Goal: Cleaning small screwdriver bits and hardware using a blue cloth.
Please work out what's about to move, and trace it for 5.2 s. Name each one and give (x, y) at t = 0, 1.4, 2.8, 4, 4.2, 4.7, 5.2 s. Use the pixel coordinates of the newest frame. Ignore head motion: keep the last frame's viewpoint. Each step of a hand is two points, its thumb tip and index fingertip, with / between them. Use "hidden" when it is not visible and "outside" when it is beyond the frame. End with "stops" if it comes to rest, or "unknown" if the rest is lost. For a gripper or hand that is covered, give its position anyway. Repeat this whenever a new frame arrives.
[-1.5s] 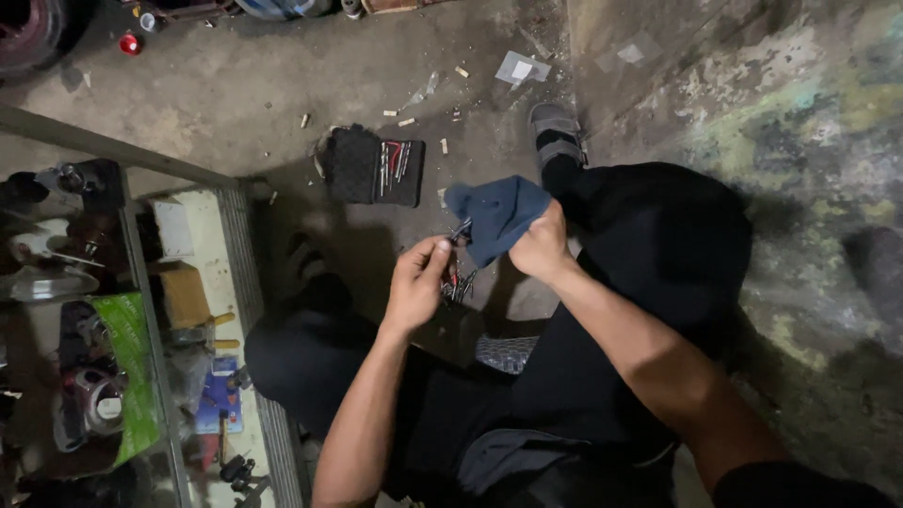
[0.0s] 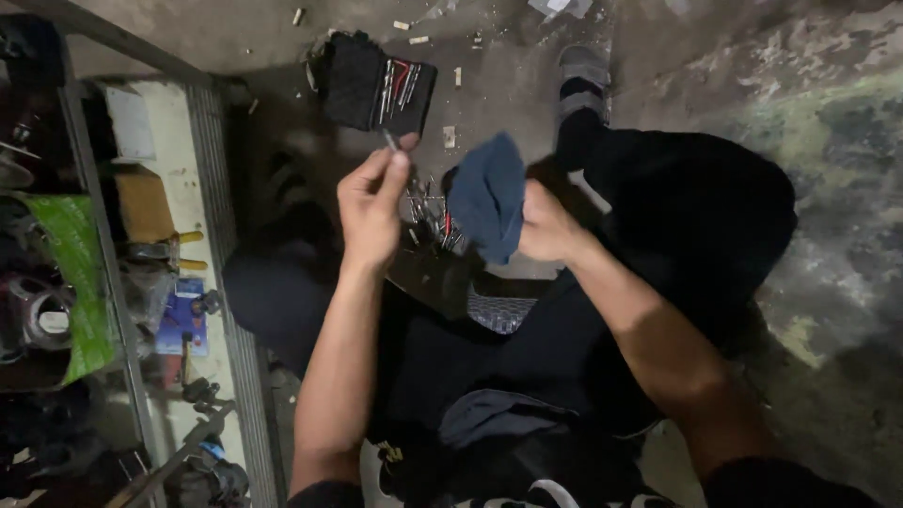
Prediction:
blue cloth: (490, 198) (482, 221) (515, 163) (495, 195) (480, 216) (479, 205) (486, 207)
long metal drill bit: (402, 159) (448, 186) hidden (420, 167) (437, 166) (413, 164) (415, 160)
left hand: (401, 157)/(412, 142) (449, 166)/(453, 150) (479, 181)/(475, 168) (413, 155)/(425, 161) (436, 165)/(440, 171) (405, 152)/(410, 156) (417, 158)/(417, 148)
right hand: (476, 217)/(468, 209) (477, 210)/(468, 212) (510, 157)/(503, 162) (482, 184)/(473, 186) (471, 205)/(466, 204) (472, 208)/(469, 215) (477, 215)/(462, 213)

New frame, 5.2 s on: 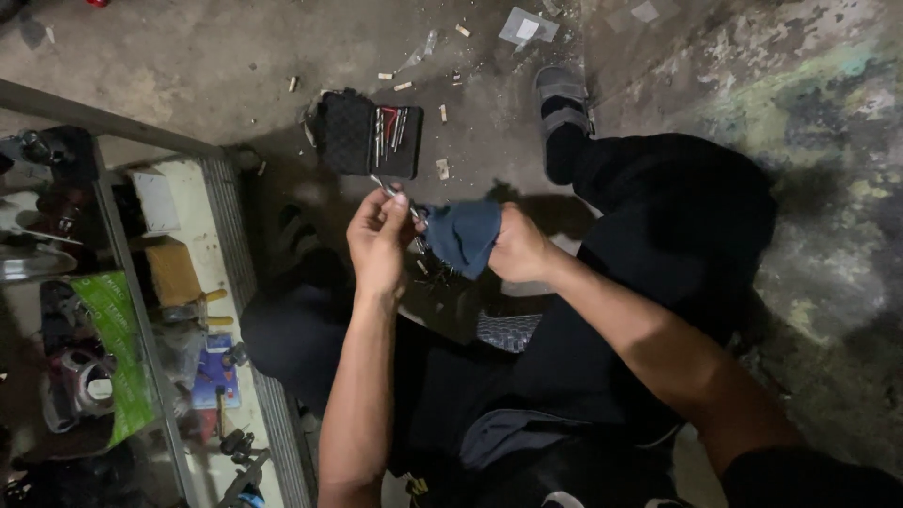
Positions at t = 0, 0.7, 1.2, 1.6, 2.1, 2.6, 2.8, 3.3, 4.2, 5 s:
blue cloth: (464, 234) (470, 221) (465, 242) (466, 240) (479, 226) (491, 207) (484, 206) (486, 210) (493, 192) (481, 203)
long metal drill bit: (399, 200) (400, 205) (422, 206) (426, 201) (435, 208) (480, 181) (471, 187) (475, 186) (473, 194) (409, 193)
left hand: (400, 198)/(400, 189) (392, 198)/(389, 180) (426, 207)/(422, 184) (432, 208)/(413, 171) (447, 210)/(422, 170) (467, 229)/(466, 217) (476, 230)/(469, 225) (470, 241)/(470, 232) (466, 226)/(467, 223) (388, 195)/(394, 188)
right hand: (458, 242)/(443, 242) (462, 234)/(460, 242) (452, 245)/(449, 251) (452, 237)/(454, 241) (463, 206)/(464, 225) (485, 180)/(463, 185) (477, 191)/(461, 190) (497, 177)/(481, 179) (497, 159)/(478, 166) (477, 181)/(466, 190)

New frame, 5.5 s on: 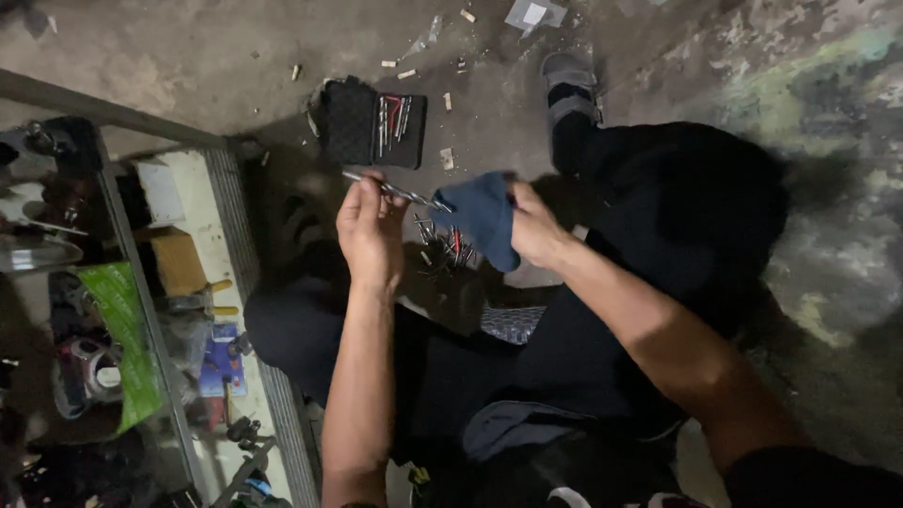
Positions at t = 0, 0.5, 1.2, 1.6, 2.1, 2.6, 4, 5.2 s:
blue cloth: (480, 216) (464, 244) (467, 249) (472, 251) (473, 243) (477, 243) (554, 160) (489, 183)
long metal drill bit: (397, 190) (413, 190) (441, 208) (444, 215) (443, 213) (460, 240) hidden (462, 176)
left hand: (363, 183)/(380, 179) (407, 184)/(409, 168) (432, 189)/(430, 160) (437, 191)/(442, 180) (431, 186)/(443, 184) (449, 197)/(454, 182) (458, 211)/(446, 218) (450, 197)/(454, 179)
right hand: (468, 198)/(452, 197) (454, 243)/(451, 244) (453, 241)/(450, 247) (458, 228)/(452, 240) (458, 220)/(455, 238) (466, 212)/(453, 221) (473, 184)/(476, 182) (498, 144)/(503, 162)

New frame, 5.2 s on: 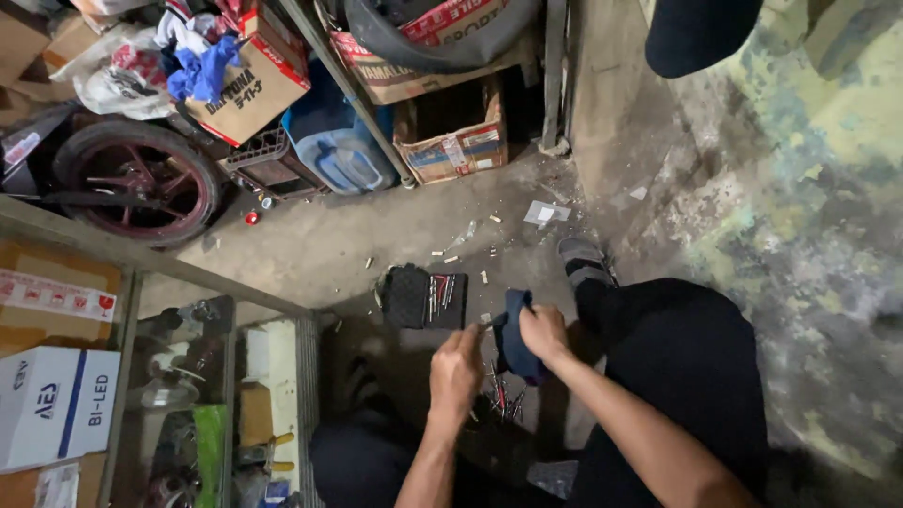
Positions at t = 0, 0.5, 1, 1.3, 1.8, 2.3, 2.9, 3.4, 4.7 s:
blue cloth: (515, 336) (507, 324) (506, 332) (531, 299) (508, 325) (502, 333) (515, 310) (490, 354) (506, 321)
long metal drill bit: (484, 323) (492, 323) (500, 323) (505, 323) (503, 342) (498, 297) (499, 337) hidden (499, 318)
left hand: (476, 339)/(479, 326) (495, 330)/(491, 319) (494, 330)/(487, 334) (492, 340)/(487, 342) (490, 350)/(499, 367) (482, 338)/(493, 353) (483, 354)/(486, 377) (451, 325)/(456, 330) (486, 348)/(485, 348)
right hand: (518, 304)/(525, 319) (508, 308)/(499, 320) (510, 310)/(497, 318) (556, 267)/(537, 269) (537, 294)/(516, 293) (500, 335)/(493, 341) (523, 292)/(509, 292) (488, 341)/(486, 349) (503, 318)/(492, 316)

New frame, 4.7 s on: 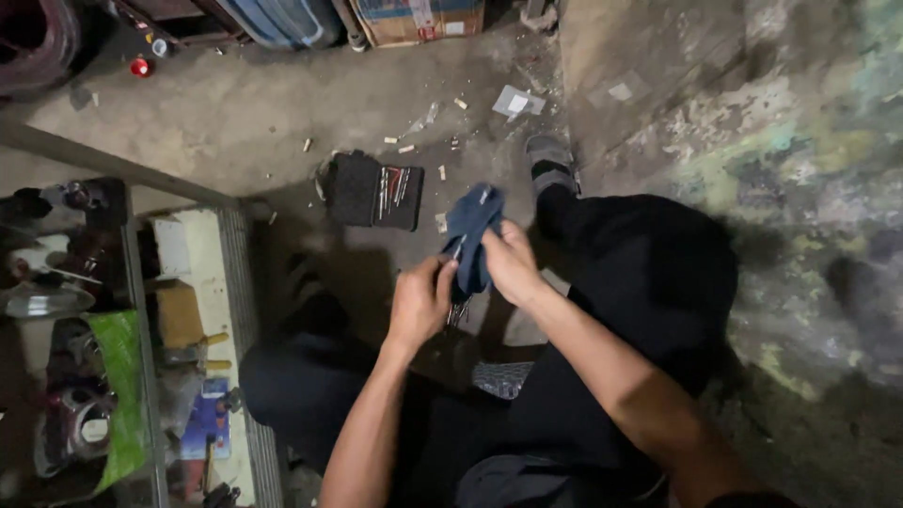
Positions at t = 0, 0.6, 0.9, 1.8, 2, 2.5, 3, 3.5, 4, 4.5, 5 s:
blue cloth: (474, 233) (474, 215) (493, 188) (446, 271) (446, 278) (445, 273) (447, 282) (442, 288) (446, 274) (451, 272) (475, 231)
long metal drill bit: (468, 231) (457, 230) (424, 260) (415, 257) (413, 255) (407, 250) (413, 255) (418, 261) (415, 246) (411, 231) (411, 241)
left hand: (451, 265)/(450, 264) (422, 259)/(418, 252) (397, 252)/(397, 243) (395, 241)/(398, 238) (426, 248)/(428, 243) (375, 233)/(382, 226) (433, 255)/(435, 252) (396, 233)/(402, 234) (416, 241)/(420, 240) (429, 247)/(441, 252) (394, 243)/(405, 253)
right hand: (471, 229)/(458, 226) (521, 190)/(506, 187) (500, 212)/(487, 195) (451, 280)/(448, 277) (448, 271)/(443, 275) (447, 277)/(450, 280) (448, 277)/(439, 280) (443, 289)/(440, 298) (446, 280)/(447, 289) (450, 272)/(453, 280) (503, 211)/(486, 207)

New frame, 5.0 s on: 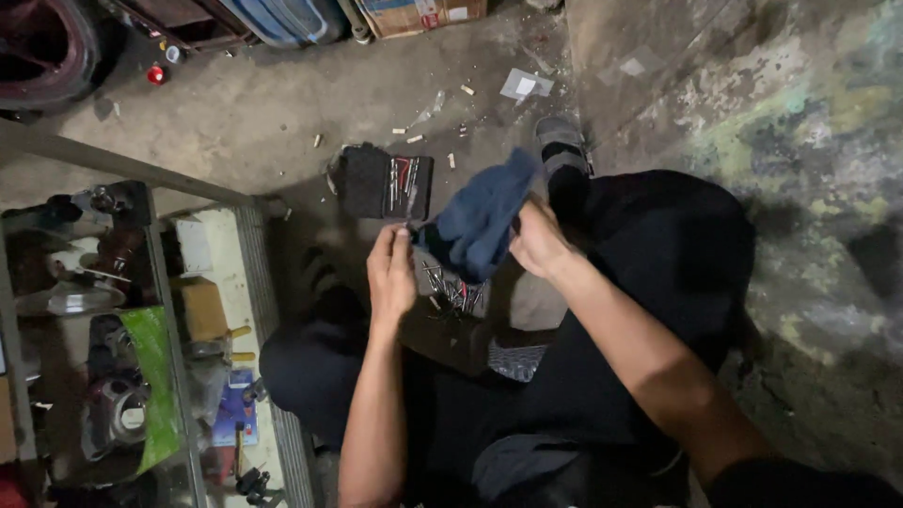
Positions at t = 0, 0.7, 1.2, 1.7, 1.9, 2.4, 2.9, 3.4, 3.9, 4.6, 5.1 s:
blue cloth: (480, 217) (474, 271) (485, 231) (490, 234) (492, 232) (480, 243) (469, 253) (458, 280) (458, 286) (464, 281) (470, 270)
long metal drill bit: (416, 230) (431, 257) (444, 245) (461, 248) (459, 243) (463, 254) (434, 248) (356, 226) (406, 228) (403, 207) (420, 203)
left hand: (399, 232)/(411, 242) (451, 260)/(442, 261) (429, 251)/(424, 256) (444, 257)/(443, 273) (442, 254)/(448, 276) (450, 261)/(457, 283) (433, 245)/(423, 230) (334, 238)/(339, 230) (401, 241)/(404, 240) (409, 223)/(400, 218) (418, 213)/(415, 211)
right hand: (507, 197)/(489, 193) (464, 255)/(461, 264) (482, 234)/(480, 239) (492, 226)/(479, 228) (500, 214)/(484, 211) (491, 226)/(473, 227) (470, 256)/(469, 253) (459, 289)/(478, 283) (457, 295)/(469, 290) stops

